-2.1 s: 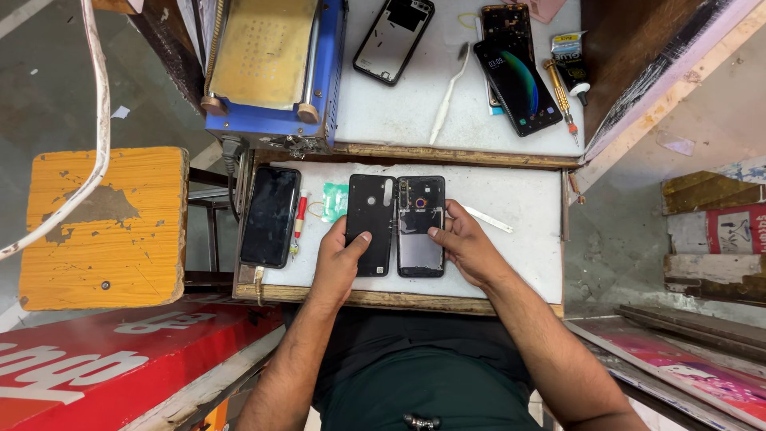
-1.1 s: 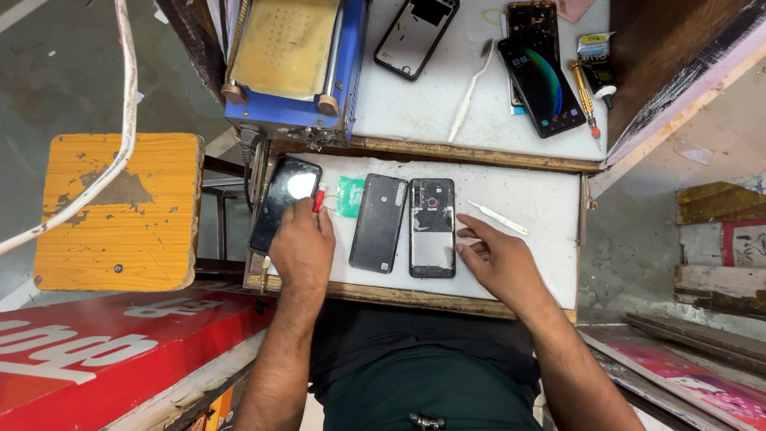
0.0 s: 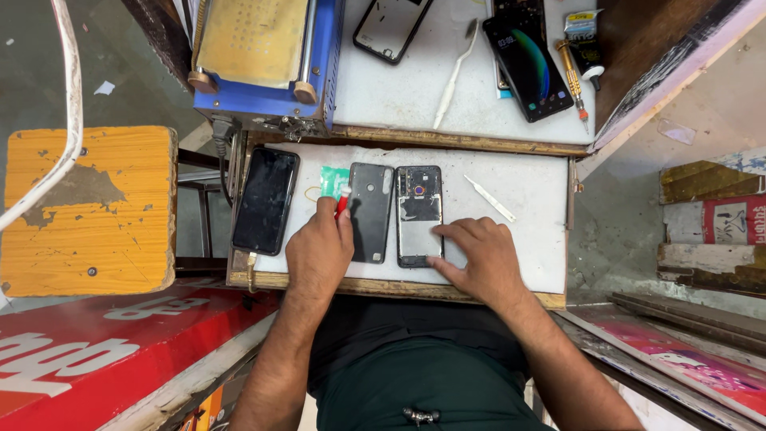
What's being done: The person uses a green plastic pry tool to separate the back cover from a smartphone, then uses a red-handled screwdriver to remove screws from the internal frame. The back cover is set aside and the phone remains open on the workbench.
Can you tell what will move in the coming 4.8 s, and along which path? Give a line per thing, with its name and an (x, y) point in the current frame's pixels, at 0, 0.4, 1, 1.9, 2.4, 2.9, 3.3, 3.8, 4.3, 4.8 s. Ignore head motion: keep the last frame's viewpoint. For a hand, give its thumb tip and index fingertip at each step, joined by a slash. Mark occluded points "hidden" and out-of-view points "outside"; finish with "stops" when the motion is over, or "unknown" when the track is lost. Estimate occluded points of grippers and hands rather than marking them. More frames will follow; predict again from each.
smartphone with exposed internals: (419, 217) (414, 203) (408, 193) (404, 186) (404, 186) (404, 185) (397, 179) (396, 176) stops
red-handled screwdriver: (342, 205) (354, 217) (371, 218) hidden hidden hidden (366, 202) hidden hidden hidden
left hand: (347, 213)/(333, 209) (366, 219)/(349, 203) (379, 222)/(370, 198) (379, 221)/(385, 205) (375, 219)/(384, 202) (383, 215)/(388, 197) (372, 203)/(364, 184) (372, 201)/(369, 184) (373, 206)/(382, 190) (371, 199)/(380, 184)
right hand: (433, 262)/(438, 233) (415, 262)/(429, 226) (408, 250)/(422, 214) (406, 242)/(419, 208) (406, 240)/(418, 207) (406, 240)/(417, 208) (398, 232)/(410, 201) (396, 228)/(408, 199) (398, 225)/(406, 197) (399, 223)/(396, 198)

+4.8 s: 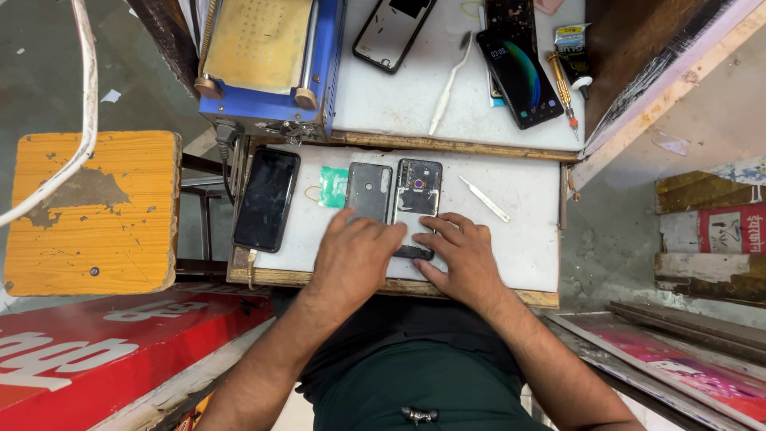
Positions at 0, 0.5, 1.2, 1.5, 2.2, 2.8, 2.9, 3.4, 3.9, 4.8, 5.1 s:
smartphone with exposed internals: (416, 208) (421, 213) (420, 214) (418, 212) (418, 208) (425, 212) (425, 212) (436, 217) (443, 221) (461, 240) (460, 240)
red-handled screwdriver: hidden hidden hidden (381, 242) (334, 241) (327, 238) (325, 236) (327, 244) (333, 252) (371, 279) (362, 248)
left hand: (392, 244)/(402, 226) (395, 253)/(407, 236) (391, 247)/(400, 229) (391, 250)/(386, 227) (350, 243)/(330, 222) (339, 235)/(319, 221) (337, 234)/(317, 221) (340, 241)/(319, 227) (346, 245)/(325, 232) (380, 282)/(363, 263) (367, 243)/(345, 219)
right hand: (419, 266)/(417, 238) (411, 272)/(411, 247) (411, 268)/(408, 245) (409, 266)/(406, 245) (398, 257)/(394, 248) (404, 255)/(399, 245) (406, 256)/(401, 245) (413, 251)/(414, 245) (414, 264)/(414, 256) (425, 294)/(432, 273) (437, 283)/(435, 275)

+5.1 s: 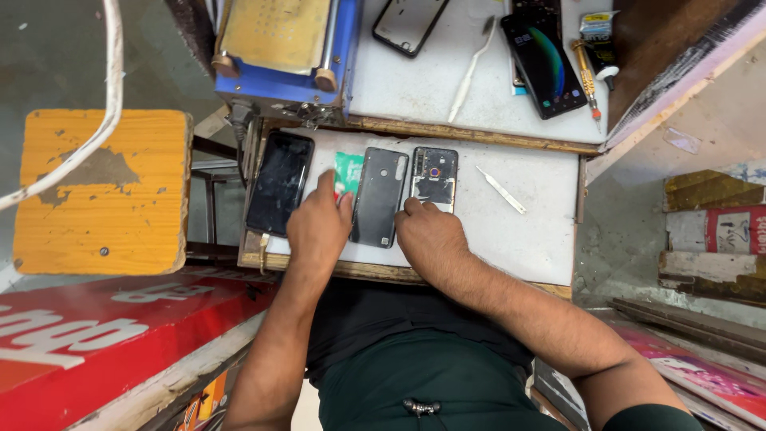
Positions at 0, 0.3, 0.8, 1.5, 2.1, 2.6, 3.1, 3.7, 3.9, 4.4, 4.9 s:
smartphone with exposed internals: (432, 195) (432, 194) (426, 180) (394, 165) stops
red-handled screwdriver: (346, 200) (340, 178) (328, 181) (287, 169) (357, 205) (347, 186) (319, 172) (304, 173) (318, 182) (339, 172) (360, 158)
green plastic pry card: (348, 172) (348, 172) (345, 169) (294, 128) stops
left hand: (350, 195)/(331, 174) (356, 184)/(332, 175) (344, 182)/(322, 176) (296, 170)/(290, 151) (364, 215)/(355, 201) (356, 184)/(347, 177) (329, 169)/(315, 159) (313, 168)/(298, 157) (321, 178)/(302, 156) (346, 175)/(341, 162) (351, 165)/(349, 156)
right hand: (411, 233)/(409, 226) (399, 228)/(405, 218) (396, 199)/(389, 192) (439, 192)/(434, 185) (421, 192)/(415, 187) (417, 187)/(412, 182) (412, 185)/(407, 178) (351, 180)/(350, 173) (357, 196)/(356, 185) (400, 206)/(401, 205) (402, 199)/(402, 199)

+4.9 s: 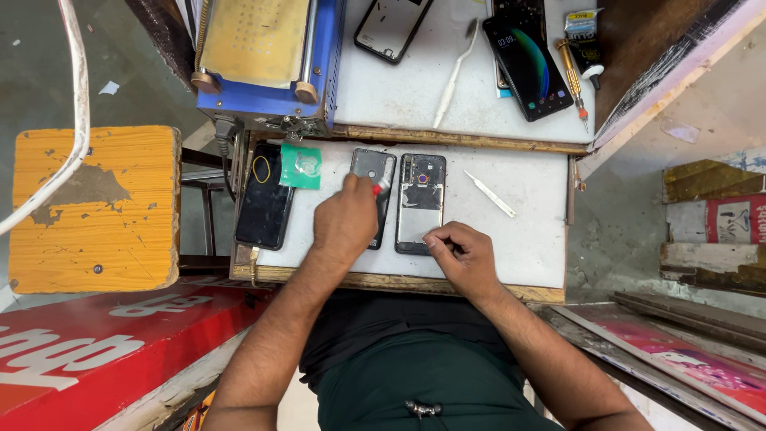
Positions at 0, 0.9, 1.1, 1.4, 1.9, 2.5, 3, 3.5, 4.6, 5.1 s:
smartphone with exposed internals: (420, 205) (420, 205) (420, 205) (420, 205) (420, 205) (420, 205) (420, 205) (420, 205) (391, 177) (392, 176)
red-handled screwdriver: (376, 190) (329, 163) (369, 206) (364, 206) (355, 192) (344, 209) (342, 194) (374, 208) hidden hidden
left hand: (366, 199)/(363, 189) (338, 159)/(330, 159) (385, 206)/(381, 205) (390, 215)/(385, 220) (376, 195)/(377, 207) (364, 208)/(366, 215) (352, 195)/(342, 182) (386, 210)/(377, 186) (397, 216)/(399, 207) (387, 209)/(398, 196)
right hand: (429, 240)/(428, 240) (413, 222)/(413, 222) (402, 226)/(402, 209) (390, 222)/(388, 213) (389, 196)/(388, 186) outside (470, 102)/(469, 101) (423, 206)/(420, 198) (415, 208)/(412, 200) (412, 207)/(410, 198)

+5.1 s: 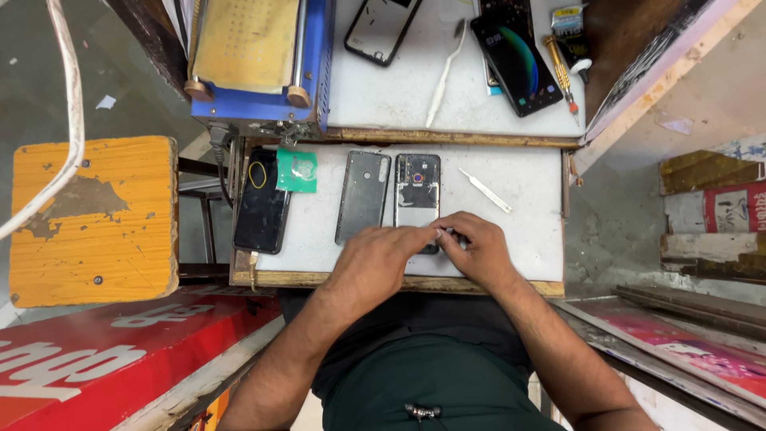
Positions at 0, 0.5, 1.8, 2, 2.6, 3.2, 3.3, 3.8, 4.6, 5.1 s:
smartphone with exposed internals: (418, 204) (417, 201) (406, 191) (404, 190) (385, 177) stops
red-handled screwdriver: hidden hidden (388, 221) (374, 219) (356, 219) (324, 219) (330, 219) (331, 215) (327, 202) (373, 203)
left hand: (414, 242)/(426, 228) (409, 240)/(427, 223) (407, 220)/(391, 202) (393, 218)/(376, 201) (374, 218)/(356, 200) (333, 215)/(322, 197) (342, 216)/(330, 197) (345, 213)/(332, 196) (335, 204)/(328, 189) (381, 205)/(374, 180)
right hand: (438, 234)/(435, 224) (430, 243)/(427, 233) (417, 241)/(412, 224) (415, 240)/(409, 226) (405, 234)/(407, 226) (413, 229)/(403, 218) (414, 231)/(405, 220) (407, 230)/(406, 221) (355, 199)/(353, 189) (417, 233)/(404, 214)

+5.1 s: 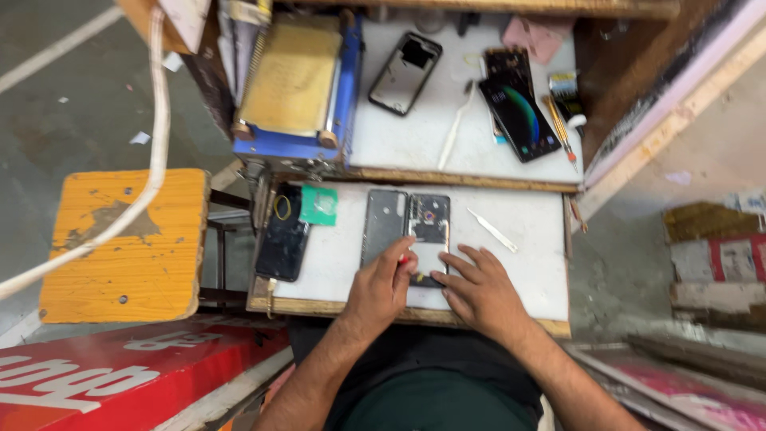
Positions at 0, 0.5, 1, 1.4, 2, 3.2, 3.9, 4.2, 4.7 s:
smartphone with exposed internals: (429, 238) (442, 246) (445, 249) (441, 258) (435, 260) (451, 277) (456, 274) (453, 273) (456, 279)
red-handled screwdriver: (406, 261) (427, 273) hidden hidden hidden hidden (440, 285) (435, 289) (426, 295)
left hand: (413, 263)/(409, 237) (434, 275)/(430, 255) (436, 297)/(454, 284) (437, 284)/(440, 274) (438, 270)/(438, 261) (445, 296)/(456, 286) (443, 292)/(440, 275) (446, 294)/(448, 275) (441, 300)/(431, 271)
right hand: (447, 294)/(435, 272) (449, 302)/(446, 266) (457, 299)/(451, 270) (454, 287)/(447, 262) (452, 275)/(444, 265) (463, 299)/(452, 284) (456, 299)/(452, 286) (453, 299)/(447, 286) (461, 308)/(451, 295)

